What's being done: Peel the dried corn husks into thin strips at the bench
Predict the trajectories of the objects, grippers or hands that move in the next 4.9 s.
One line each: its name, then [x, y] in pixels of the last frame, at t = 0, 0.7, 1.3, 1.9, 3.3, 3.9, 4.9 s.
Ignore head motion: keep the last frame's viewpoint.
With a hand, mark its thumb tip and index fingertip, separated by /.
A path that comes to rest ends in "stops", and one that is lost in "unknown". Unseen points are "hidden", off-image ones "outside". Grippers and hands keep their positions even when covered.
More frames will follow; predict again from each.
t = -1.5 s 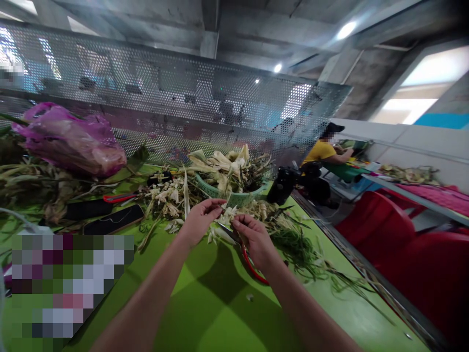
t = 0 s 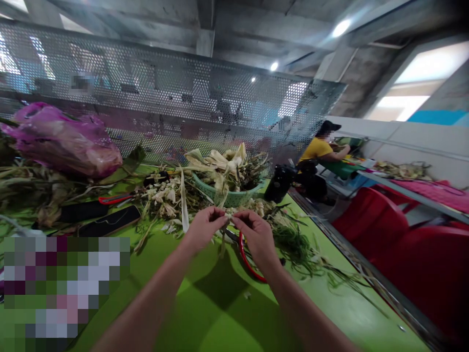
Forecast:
small bunch of thin husk shreds: [228, 217] [230, 217] [233, 217] [228, 223] [219, 221] [212, 224] hidden
left hand: [229, 218]/[226, 218] [232, 223]/[229, 220] [234, 225]/[230, 223] [228, 227]/[226, 229] [224, 212]/[216, 217] [168, 184]/[166, 188] unknown
right hand: [234, 218]/[234, 218] [234, 218]/[235, 218] [243, 212]/[240, 211] [233, 218]/[235, 224] [226, 226]/[224, 224] [222, 228]/[221, 221] [106, 291]/[82, 301]

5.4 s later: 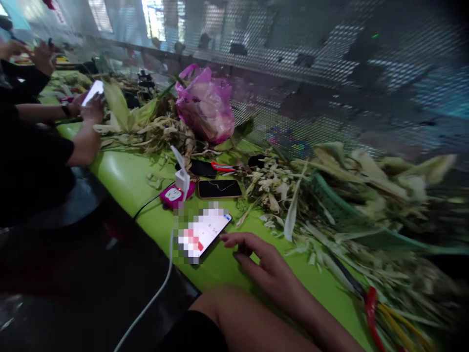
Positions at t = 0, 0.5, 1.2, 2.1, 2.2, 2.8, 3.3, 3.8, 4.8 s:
narrow pale corn husk strip: [292, 212] [292, 212] [295, 214] [395, 256] [414, 264] [410, 266] [399, 266] [357, 219] [401, 260]

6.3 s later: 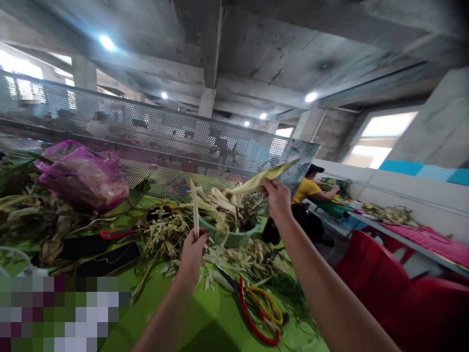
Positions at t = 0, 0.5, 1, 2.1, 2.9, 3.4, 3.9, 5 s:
narrow pale corn husk strip: [196, 212] [258, 242] [215, 225] [208, 221] [243, 234] [238, 240] hidden [243, 241]
wide pale green corn husk: [260, 179] [255, 216] [225, 229] [235, 260] [243, 283] [257, 264] [231, 281] [242, 263]
left hand: [210, 233]/[208, 234] [251, 265]/[240, 248] [230, 249]/[228, 249] [224, 245]/[219, 246] [240, 257]/[237, 260] [221, 255]/[217, 242] unknown
right hand: [262, 181]/[259, 188] [248, 215]/[252, 221] [237, 254]/[239, 253] [258, 250]/[257, 256] [251, 254]/[252, 257] [263, 250]/[264, 251] [240, 269]/[239, 255] [240, 266]/[239, 263]

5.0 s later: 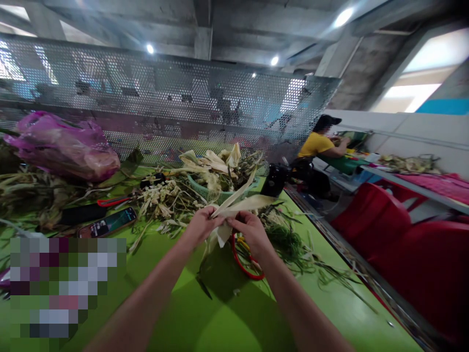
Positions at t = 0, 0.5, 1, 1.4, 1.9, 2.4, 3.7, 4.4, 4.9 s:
narrow pale corn husk strip: [233, 198] [237, 198] [208, 186] [189, 179] [222, 187] [236, 195] hidden [158, 167] [191, 178]
wide pale green corn husk: [231, 217] [229, 233] [217, 223] [212, 223] [225, 219] [239, 222] [204, 218] [227, 198] [201, 181]
left hand: [225, 220]/[224, 219] [225, 220]/[226, 220] [216, 210]/[212, 212] [198, 202]/[196, 203] [223, 214]/[222, 215] [238, 223]/[238, 225] unknown
right hand: [227, 219]/[227, 217] [226, 221]/[228, 221] [236, 215]/[236, 216] [363, 200]/[368, 207] [224, 223]/[221, 221] [232, 218]/[234, 215] [222, 229]/[214, 223] [229, 193]/[232, 193] [212, 189]/[213, 186]

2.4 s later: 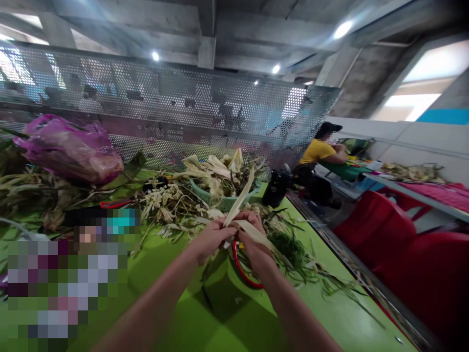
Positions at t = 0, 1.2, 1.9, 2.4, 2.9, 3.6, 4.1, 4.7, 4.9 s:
narrow pale corn husk strip: [239, 201] hidden [162, 171] [194, 183] [201, 185] [210, 191] stops
wide pale green corn husk: [242, 229] [205, 223] [230, 204] [205, 186] [212, 191] [218, 197] [218, 199] [219, 202] [216, 204]
right hand: [234, 224]/[237, 221] [224, 235]/[216, 228] [232, 199]/[234, 198] [215, 194]/[215, 191] [215, 213]/[217, 209] [220, 216]/[219, 217] stops

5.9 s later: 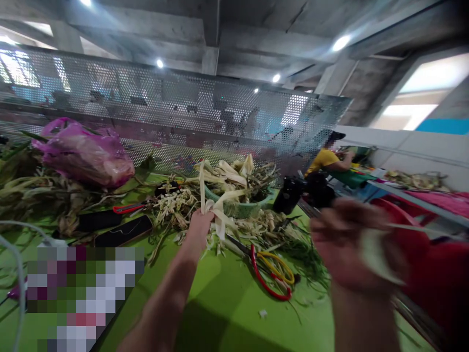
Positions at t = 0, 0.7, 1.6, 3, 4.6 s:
narrow pale corn husk strip: [202, 189] [228, 196] [237, 195] hidden [198, 187]
wide pale green corn husk: [219, 211] [245, 223] [246, 219] [250, 228] [276, 226]
left hand: [218, 214]/[216, 213] [243, 225]/[241, 220] [240, 226]/[245, 219] unknown
right hand: [376, 230]/[345, 228] [245, 221]/[245, 217] [244, 224]/[248, 227] [256, 225]/[251, 216] [277, 212]/[279, 209]

